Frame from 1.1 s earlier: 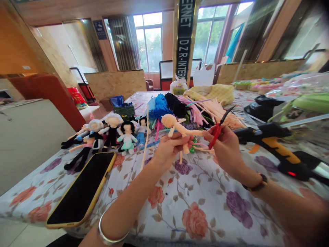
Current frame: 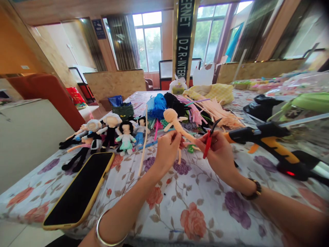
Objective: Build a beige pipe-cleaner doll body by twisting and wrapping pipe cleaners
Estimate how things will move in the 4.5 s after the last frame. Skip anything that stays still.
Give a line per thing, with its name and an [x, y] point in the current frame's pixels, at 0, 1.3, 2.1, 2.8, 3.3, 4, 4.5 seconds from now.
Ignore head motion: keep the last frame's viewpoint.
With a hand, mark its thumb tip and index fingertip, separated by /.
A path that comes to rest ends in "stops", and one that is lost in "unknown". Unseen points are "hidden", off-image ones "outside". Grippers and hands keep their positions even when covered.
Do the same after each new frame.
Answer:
beige pipe-cleaner doll body: [178, 126] [191, 128] [190, 129] [189, 129] [187, 130] [190, 129] [192, 127]
red-handled scissors: [209, 139] [209, 135] [211, 141] [212, 141] [210, 145] [219, 142] [222, 140]
left hand: [181, 133]/[184, 140] [191, 141]/[190, 140] [195, 146]/[187, 144] [196, 142]/[188, 140] [191, 143]/[188, 140] [198, 145]/[187, 144] [197, 141]/[195, 133]
right hand: [195, 142]/[205, 139] [192, 142]/[203, 137] [193, 145]/[204, 139] [195, 144]/[205, 141] [195, 146]/[204, 144] [197, 147]/[210, 146] [200, 145]/[210, 142]

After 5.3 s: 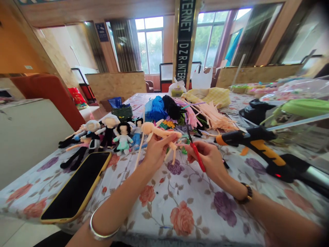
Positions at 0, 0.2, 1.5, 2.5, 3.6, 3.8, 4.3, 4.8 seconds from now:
beige pipe-cleaner doll body: [159, 133] [156, 135] [152, 137] stops
red-handled scissors: [195, 149] [191, 151] [189, 153] [190, 154] stops
left hand: [177, 133]/[169, 133] [176, 134]/[165, 132] [178, 136]/[163, 136] [179, 137]/[163, 137] [180, 139]/[164, 138] [180, 139]/[162, 138] [179, 139]/[163, 139] [178, 137]/[161, 137]
right hand: [185, 149]/[188, 154] [182, 151]/[186, 154] [181, 154]/[195, 159] [181, 156]/[195, 159] [180, 158]/[194, 161] [179, 159]/[194, 162] [179, 158]/[189, 163] [179, 156]/[188, 162]

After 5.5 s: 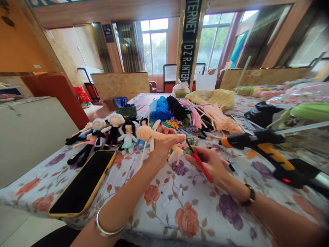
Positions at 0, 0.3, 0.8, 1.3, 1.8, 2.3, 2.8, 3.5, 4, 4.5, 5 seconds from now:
beige pipe-cleaner doll body: [158, 137] [158, 137] [158, 137] [159, 136] [163, 137] [165, 138] [168, 138] [169, 139] [170, 139] [171, 139] [174, 136]
left hand: [185, 137]/[167, 137] [186, 138]/[169, 138] [186, 139]/[169, 137] [185, 139]/[169, 136] [188, 141]/[171, 138] [193, 146]/[173, 141] [193, 150]/[177, 143] [192, 151]/[176, 143] [194, 144]/[180, 142] [193, 140]/[187, 145] [191, 138]/[192, 135]
right hand: [184, 158]/[195, 163] [184, 158]/[196, 165] [186, 158]/[196, 165] [189, 149]/[197, 158] [194, 155]/[196, 155] [194, 148]/[190, 151] [192, 151]/[192, 158] [201, 139]/[204, 141] [191, 150]/[189, 158] [193, 150]/[199, 163] [196, 144]/[201, 155]

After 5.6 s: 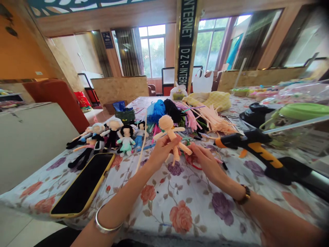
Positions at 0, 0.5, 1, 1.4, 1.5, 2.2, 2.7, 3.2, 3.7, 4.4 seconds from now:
beige pipe-cleaner doll body: [171, 135] [176, 139] [172, 137] [174, 139] [173, 137] [164, 133] [153, 132] [156, 136] [156, 137] hidden
left hand: [182, 138]/[180, 140] [178, 134]/[180, 146] [178, 136]/[180, 147] [178, 136]/[176, 151] [176, 135]/[173, 151] [166, 128]/[166, 145] [158, 130]/[163, 142] [158, 131]/[162, 145] [158, 132]/[161, 145] unknown
right hand: [190, 143]/[187, 155] [177, 161]/[175, 159] [180, 156]/[180, 158] [201, 134]/[197, 131] [198, 126]/[192, 122] [187, 127]/[186, 133] [130, 165]/[135, 160] [72, 225]/[83, 195] outside/[65, 233] [148, 132]/[151, 128]

